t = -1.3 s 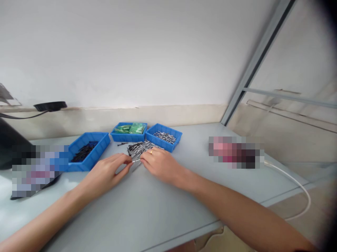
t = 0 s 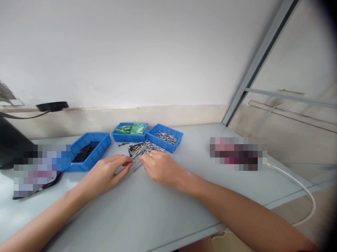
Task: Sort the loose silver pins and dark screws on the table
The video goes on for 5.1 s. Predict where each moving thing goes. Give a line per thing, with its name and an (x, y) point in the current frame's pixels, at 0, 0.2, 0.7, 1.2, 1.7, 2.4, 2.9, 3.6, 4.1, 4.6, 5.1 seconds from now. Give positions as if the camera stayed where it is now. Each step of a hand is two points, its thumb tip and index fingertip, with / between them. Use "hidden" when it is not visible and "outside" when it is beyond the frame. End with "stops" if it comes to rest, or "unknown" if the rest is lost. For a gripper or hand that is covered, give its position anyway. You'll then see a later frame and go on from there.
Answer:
left hand: (131, 166)/(132, 166) (131, 167)/(133, 167) (130, 167)/(132, 167) (131, 168)/(133, 168) (131, 167)/(132, 166) (131, 167)/(132, 167) (130, 167)/(132, 167) (130, 167)/(132, 167) (127, 167)/(131, 165) (133, 171)/(135, 172) (124, 160)/(127, 160)

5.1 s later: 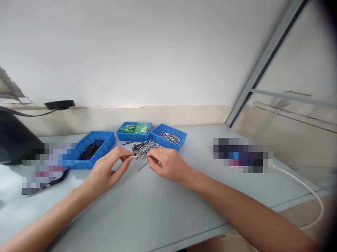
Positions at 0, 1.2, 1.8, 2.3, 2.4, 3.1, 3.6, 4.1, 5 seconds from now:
silver pin: (140, 157) hidden (145, 161) (142, 165) (139, 166) (142, 169) (140, 163) (141, 161) (141, 167)
left hand: (130, 159)/(132, 158) (139, 168)/(138, 170) (136, 165)/(138, 166) (133, 166)/(138, 166) (129, 170)/(135, 168) (135, 171)/(137, 173) (134, 167)/(136, 168) (134, 166)/(136, 167) (138, 169)/(135, 173)
right hand: (150, 159)/(148, 161) (145, 171)/(139, 169) (146, 165)/(146, 161) (144, 169)/(149, 168) (143, 170)/(148, 169) (141, 173)/(145, 169) (144, 164)/(148, 166) (146, 160)/(146, 162) (145, 167)/(143, 168)

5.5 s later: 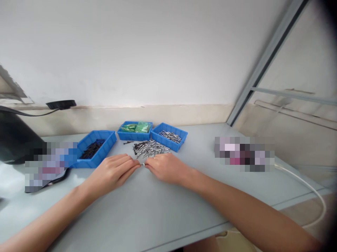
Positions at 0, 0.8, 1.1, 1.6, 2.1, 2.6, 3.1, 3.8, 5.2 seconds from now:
right hand: (147, 165)/(150, 167) (146, 160)/(146, 159) (144, 167)/(143, 165) (145, 164)/(144, 163) (147, 159)/(146, 158) (147, 159)/(148, 159) (147, 159)/(147, 159) (147, 161)/(150, 163) (147, 162)/(150, 165)

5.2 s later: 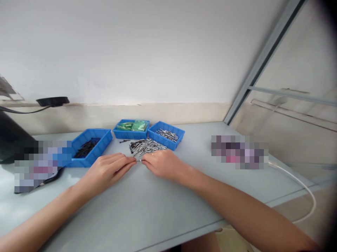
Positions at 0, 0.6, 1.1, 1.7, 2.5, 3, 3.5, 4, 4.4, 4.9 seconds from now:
right hand: (144, 161)/(147, 164) (142, 163)/(142, 163) (142, 160)/(141, 159) (141, 165)/(146, 166) (141, 164)/(139, 162) (142, 162)/(145, 164) (143, 159)/(145, 161) (143, 163)/(148, 166) stops

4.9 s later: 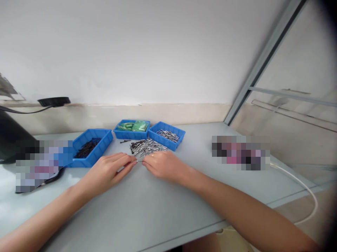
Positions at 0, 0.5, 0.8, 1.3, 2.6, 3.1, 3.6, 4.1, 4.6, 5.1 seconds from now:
right hand: (144, 163)/(149, 166) (144, 163)/(149, 166) (145, 163)/(149, 166) (144, 163)/(149, 166) (144, 165)/(149, 168) (144, 163)/(150, 166) (143, 164)/(145, 164) (142, 169)/(141, 165) (143, 165)/(143, 164) (144, 160)/(147, 163)

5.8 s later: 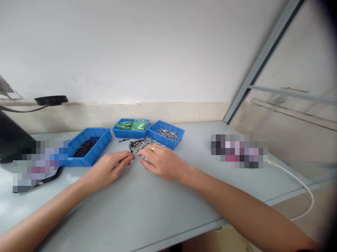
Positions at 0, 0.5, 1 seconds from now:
left hand: (131, 159)/(130, 166) (131, 158)/(133, 163) (134, 162)/(137, 158)
right hand: (142, 161)/(139, 156) (141, 165)/(139, 162) (159, 142)/(160, 135)

